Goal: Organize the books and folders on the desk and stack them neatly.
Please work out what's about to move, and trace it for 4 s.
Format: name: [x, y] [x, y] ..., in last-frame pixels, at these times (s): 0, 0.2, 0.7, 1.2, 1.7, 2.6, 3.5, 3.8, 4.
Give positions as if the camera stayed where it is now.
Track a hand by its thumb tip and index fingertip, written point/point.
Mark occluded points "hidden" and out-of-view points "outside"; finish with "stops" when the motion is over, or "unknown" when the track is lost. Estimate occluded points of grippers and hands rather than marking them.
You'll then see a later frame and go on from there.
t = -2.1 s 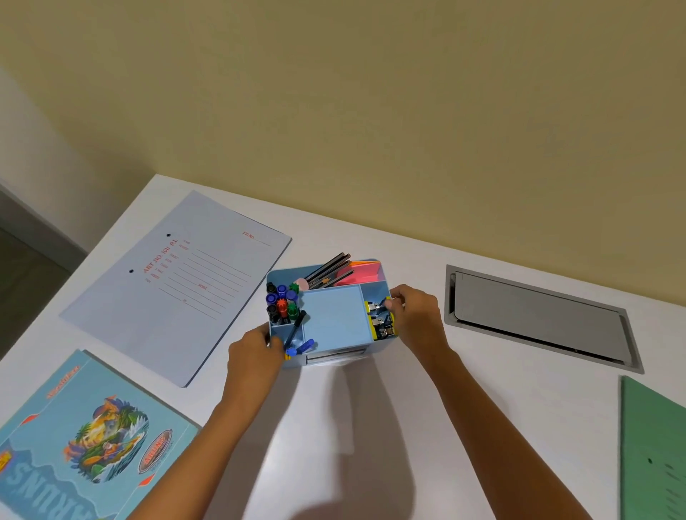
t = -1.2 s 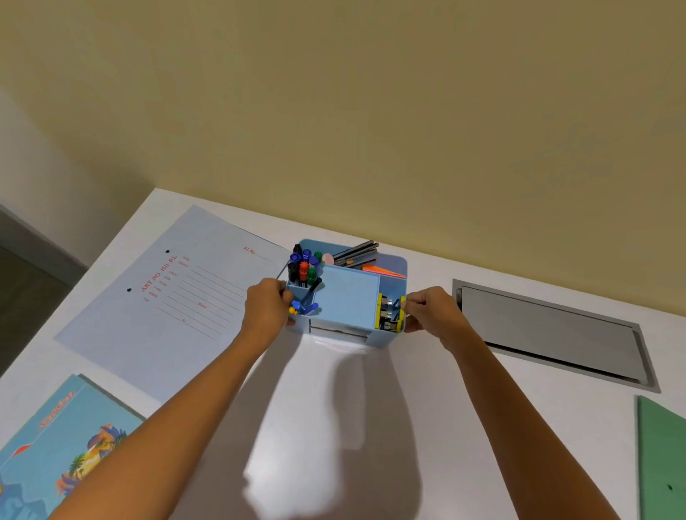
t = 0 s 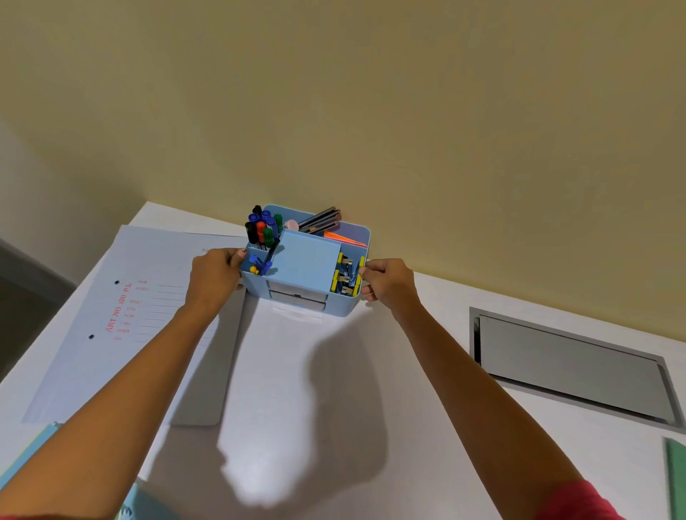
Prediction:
blue desk organizer box: [307, 263] [301, 281] stops
light blue illustrated notebook: [134, 504] [134, 504] [134, 504] outside outside [427, 363] [426, 347] stops
white file folder bundle with red print: [145, 316] [145, 316] [145, 316] [145, 316] [145, 316] [145, 316] [145, 316] [145, 316] [156, 326]
left hand: [241, 250]/[246, 255] [219, 284]/[230, 282] [150, 480]/[171, 462] outside outside [392, 379]/[385, 350] [278, 386]/[278, 363] [137, 411]/[114, 394] [105, 411]/[75, 404]
right hand: [363, 267]/[363, 266] [372, 288]/[367, 289] [281, 469]/[270, 466] outside outside [443, 405]/[453, 399] [417, 409]/[428, 399] [313, 418]/[313, 406] [273, 413]/[271, 390]

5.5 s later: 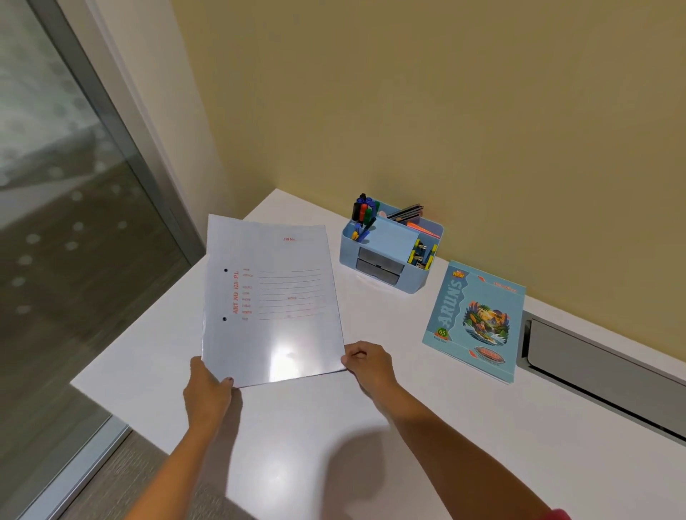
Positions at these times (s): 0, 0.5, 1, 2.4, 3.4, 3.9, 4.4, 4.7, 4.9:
white file folder bundle with red print: [273, 300] [342, 294] [447, 355] [571, 447] outside outside outside [673, 447] [627, 432]
left hand: [230, 381]/[213, 367] [271, 389]/[265, 367] [387, 397]/[381, 362] [501, 464]/[501, 435] outside/[632, 519] outside/[580, 498] [584, 503]/[564, 467] [580, 462]/[564, 423] [560, 446]/[538, 395]
right hand: [342, 361]/[342, 359] [380, 367]/[390, 340] [498, 430]/[508, 406] outside outside outside outside outside outside

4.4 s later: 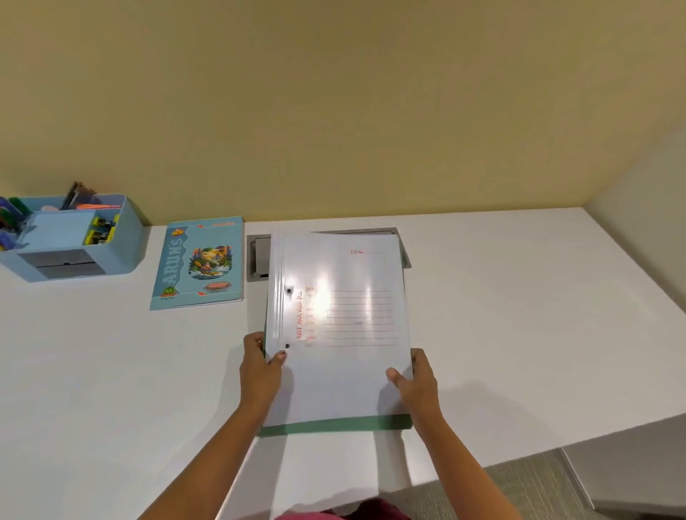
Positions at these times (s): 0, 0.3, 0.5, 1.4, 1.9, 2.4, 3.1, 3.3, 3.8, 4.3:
white file folder bundle with red print: [338, 325] [292, 276] [255, 284] [242, 303] [243, 301] [240, 289] [373, 273] [436, 269] [467, 263] [460, 263]
green file folder bundle: [338, 423] [297, 372] [261, 355] [225, 239] [228, 235] [222, 177] [341, 165] [410, 167] [436, 201] [435, 204]
left hand: [284, 350]/[268, 335] [232, 325]/[204, 305] [201, 324]/[158, 297] [165, 313]/[133, 295] [162, 328]/[148, 302] [152, 320]/[150, 300] [316, 299]/[313, 286] [350, 305]/[341, 291] [362, 327]/[343, 297] [355, 334]/[341, 307]
right hand: [391, 370]/[400, 357] [349, 326]/[363, 303] [321, 318]/[340, 286] [299, 312]/[327, 284] [301, 322]/[316, 296] [311, 340]/[341, 326] [399, 352]/[404, 333] [455, 335]/[463, 321] [487, 309]/[498, 301] [473, 310]/[483, 307]

